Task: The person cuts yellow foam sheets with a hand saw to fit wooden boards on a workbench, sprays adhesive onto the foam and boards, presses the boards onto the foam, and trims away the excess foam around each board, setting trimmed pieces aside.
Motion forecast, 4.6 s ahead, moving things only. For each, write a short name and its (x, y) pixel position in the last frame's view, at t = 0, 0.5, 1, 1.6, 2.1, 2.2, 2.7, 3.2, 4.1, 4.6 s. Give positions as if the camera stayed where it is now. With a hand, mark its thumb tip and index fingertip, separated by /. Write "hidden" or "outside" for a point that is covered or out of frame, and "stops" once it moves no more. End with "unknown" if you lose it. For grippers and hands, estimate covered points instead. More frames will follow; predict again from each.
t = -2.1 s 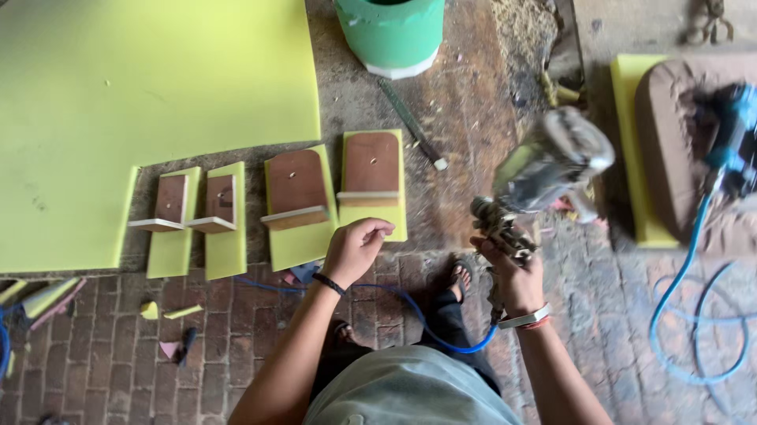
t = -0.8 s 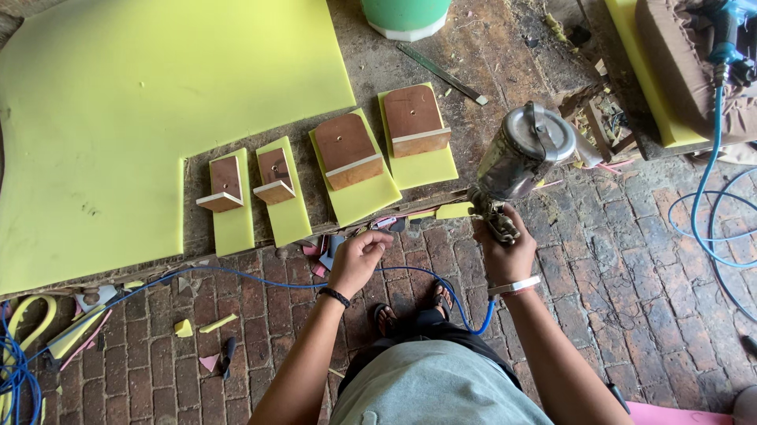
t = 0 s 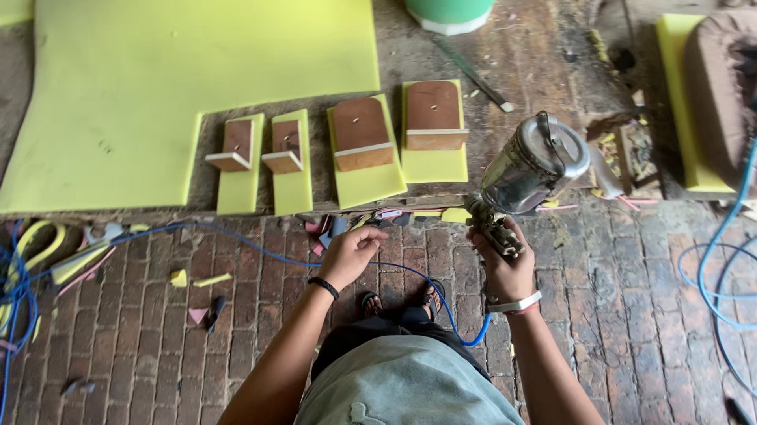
metal spray gun: (528, 172) (447, 186) (456, 198) (410, 194) (313, 194) (311, 197) (317, 195) (304, 179) (218, 222) (251, 252)
left hand: (374, 245)/(382, 238) (334, 247)/(337, 242) (310, 242)/(319, 238) (296, 247)/(303, 242) (223, 260)/(229, 255) (219, 258)/(227, 253) (224, 254)/(234, 251) (213, 248)/(220, 245) (148, 236)/(156, 234) (189, 238)/(199, 237)
right hand: (475, 237)/(484, 219) (407, 254)/(420, 235) (405, 256)/(424, 240) (366, 259)/(377, 242) (281, 259)/(298, 239) (274, 260)/(287, 243) (277, 253)/(292, 239) (269, 249)/(286, 233) (174, 267)/(189, 259) (201, 289)/(217, 279)

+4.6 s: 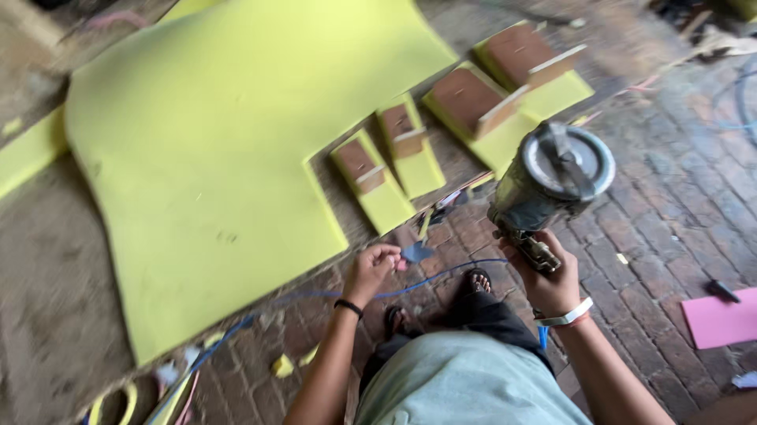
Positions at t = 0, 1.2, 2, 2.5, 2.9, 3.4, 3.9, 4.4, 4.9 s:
metal spray gun: (546, 184) outside outside outside outside outside outside outside hidden
wide wooden bracket with yellow foam: (530, 64) (530, 64) (530, 64) (477, 82) (492, 54) (498, 64) (501, 75) (496, 37) (497, 31)
wide wooden bracket with yellow foam: (475, 111) (475, 111) (475, 111) (475, 111) (475, 111) (475, 111) (475, 111) (475, 111) (444, 98)
left hand: (393, 256)/(400, 251) (576, 47)/(580, 45) (548, 41)/(540, 45) (531, 112)/(523, 111) (517, 108)/(511, 108) (531, 108)/(513, 91) (539, 114)/(515, 92) (502, 123)/(489, 128) (451, 149)/(451, 159)
right hand: (509, 250)/(513, 236) outside outside (480, 68)/(458, 56) (490, 46)/(468, 27) (500, 47)/(495, 24) (501, 48)/(511, 35) (492, 23)/outside (434, 94)/(405, 77)

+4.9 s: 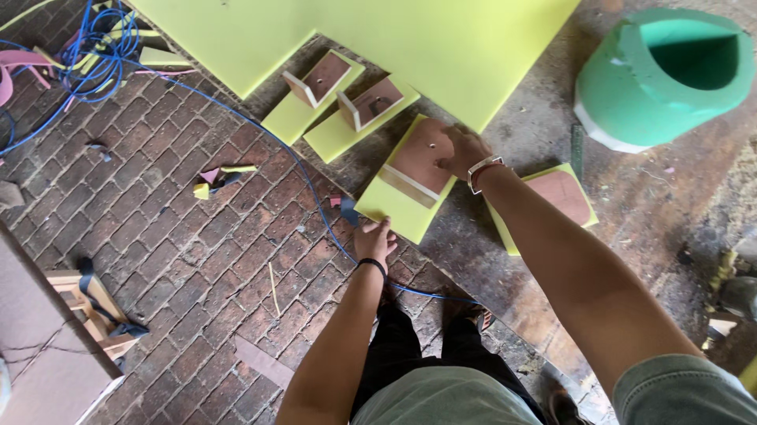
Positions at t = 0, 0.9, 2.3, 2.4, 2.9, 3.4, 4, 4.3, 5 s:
wide wooden bracket with yellow foam: (414, 174) (388, 208) (413, 183) (427, 183) (468, 173) stops
narrow marked wooden bracket with yellow foam: (367, 111) (367, 111) (367, 111) (367, 111) (367, 111) (379, 128) (375, 133) (367, 133) (356, 155)
left hand: (391, 212)/(387, 217) (333, 203)/(344, 202) (418, 224)/(418, 196) (417, 219)/(416, 192) (322, 227)/(325, 224) (299, 152)/(308, 154) (280, 133)/(292, 134) (283, 135)/(295, 135) (325, 179)/(352, 166)
right hand: (429, 164)/(440, 121) (414, 205)/(453, 196) (427, 181)/(448, 159) (437, 176)/(463, 153) (428, 115)/(436, 106) (388, 120)/(425, 99) (383, 118)/(416, 92) (370, 130)/(403, 98) (356, 130)/(368, 118)

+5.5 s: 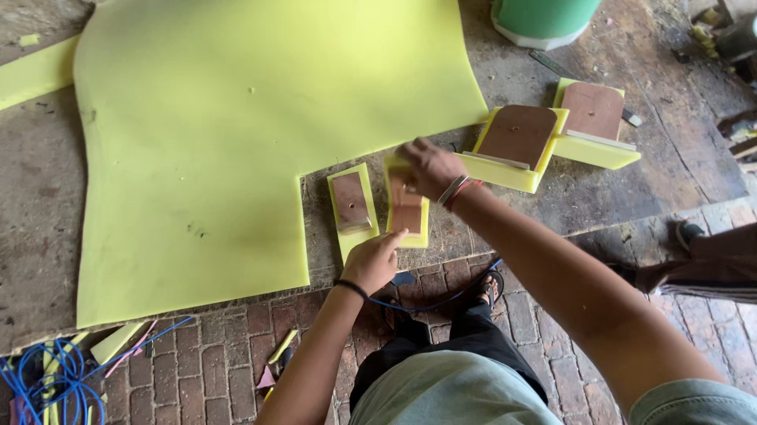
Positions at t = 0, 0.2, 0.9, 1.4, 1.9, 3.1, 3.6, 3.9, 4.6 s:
narrow marked wooden bracket with yellow foam: (407, 203) (413, 165) (391, 139) stops
narrow wooden bracket with yellow foam: (352, 208) (352, 208) (352, 211) (355, 222) (357, 239) (599, 239) (663, 196) (668, 185) (640, 189)
left hand: (391, 247)/(403, 230) (357, 230)/(360, 219) (349, 244)/(351, 216) (354, 259)/(361, 241) (367, 274)/(367, 249) (568, 238)/(548, 237) (666, 213)/(640, 230) (673, 197)/(646, 207) (624, 186)/(604, 178)
right hand: (408, 187)/(403, 157) (414, 148)/(410, 112) (345, 211)/(341, 164) (346, 215)/(343, 173) (344, 216)/(351, 198) (640, 254)/(644, 243) (707, 193)/(723, 174) (714, 183)/(720, 170) (609, 126)/(610, 113)

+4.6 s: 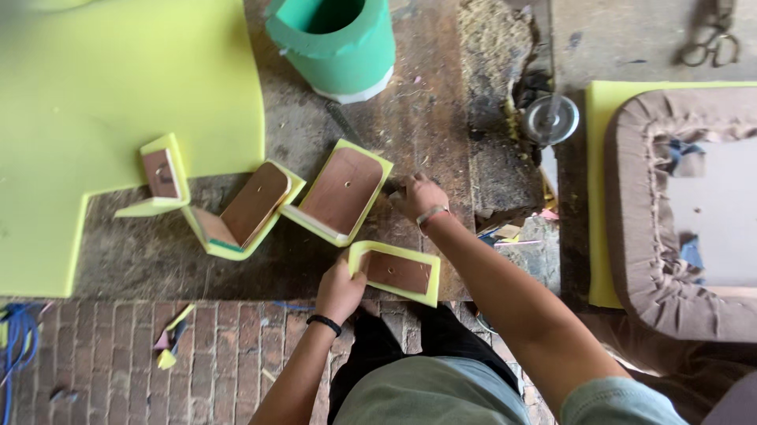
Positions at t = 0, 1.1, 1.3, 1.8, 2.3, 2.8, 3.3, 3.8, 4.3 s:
narrow wooden bracket with yellow foam: (395, 270) (409, 266) (412, 267) (413, 268) (410, 267) (412, 264) stops
long metal saw blade: (352, 132) (412, 240) (407, 248) (414, 260) (420, 285) (410, 289) (385, 246) (433, 279) (449, 242)
small yellow foam strip: hidden hidden hidden hidden hidden hidden (381, 226) (348, 219) (313, 270)
left hand: (361, 268)/(357, 254) (385, 233)/(377, 227) (388, 231)/(378, 226) (386, 229)/(379, 227) (386, 224)/(382, 223) (385, 221)/(380, 217) (371, 239)/(369, 235) (341, 238)/(337, 225) (400, 227)/(384, 212)
right hand: (389, 198)/(406, 182) (438, 319)/(433, 308) (432, 326)/(427, 315) (439, 334)/(434, 324) (445, 346)/(438, 334) (442, 354)/(435, 346) (427, 313)/(421, 305) (482, 356)/(475, 343) (474, 328)/(478, 306)

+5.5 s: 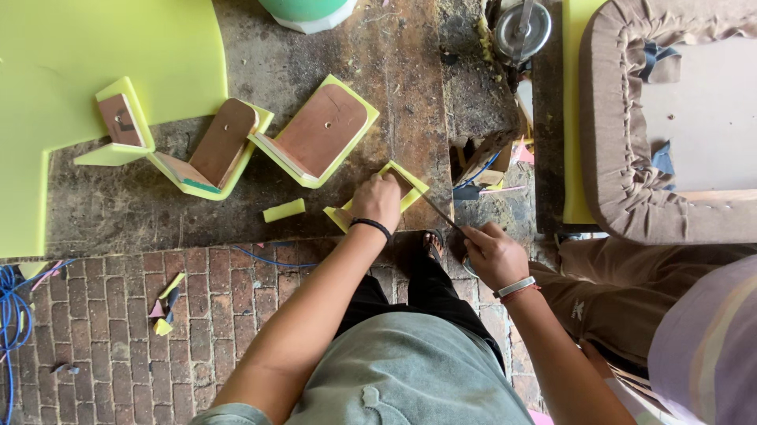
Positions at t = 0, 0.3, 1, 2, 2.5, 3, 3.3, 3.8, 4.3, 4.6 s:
narrow wooden bracket with yellow foam: (384, 195) (383, 195) (381, 197) (381, 177) (383, 183) (386, 161) (377, 177) (378, 182) stops
long metal saw blade: (433, 207) (416, 190) (486, 250) (418, 150) (435, 161) (447, 147) (404, 170) (393, 169) (406, 198) (409, 203)
small yellow foam strip: hidden (409, 178) (443, 192) hidden hidden hidden hidden hidden hidden hidden
left hand: (390, 192)/(382, 186) (398, 207)/(381, 177) (398, 205)/(384, 178) (372, 161)/(357, 150) (398, 160)/(392, 146) (368, 164)/(357, 143) (368, 169)/(360, 148) (373, 155)/(367, 147) (374, 160)/(363, 143) (373, 161)/(361, 144)
right hand: (469, 242)/(464, 229) (465, 236)/(459, 228) (510, 279)/(506, 270) (453, 237)/(453, 220) (455, 240)/(450, 231) (458, 234)/(460, 224) (450, 235)/(452, 222) (431, 227)/(430, 215) (432, 239)/(430, 226) (430, 238)/(428, 226)

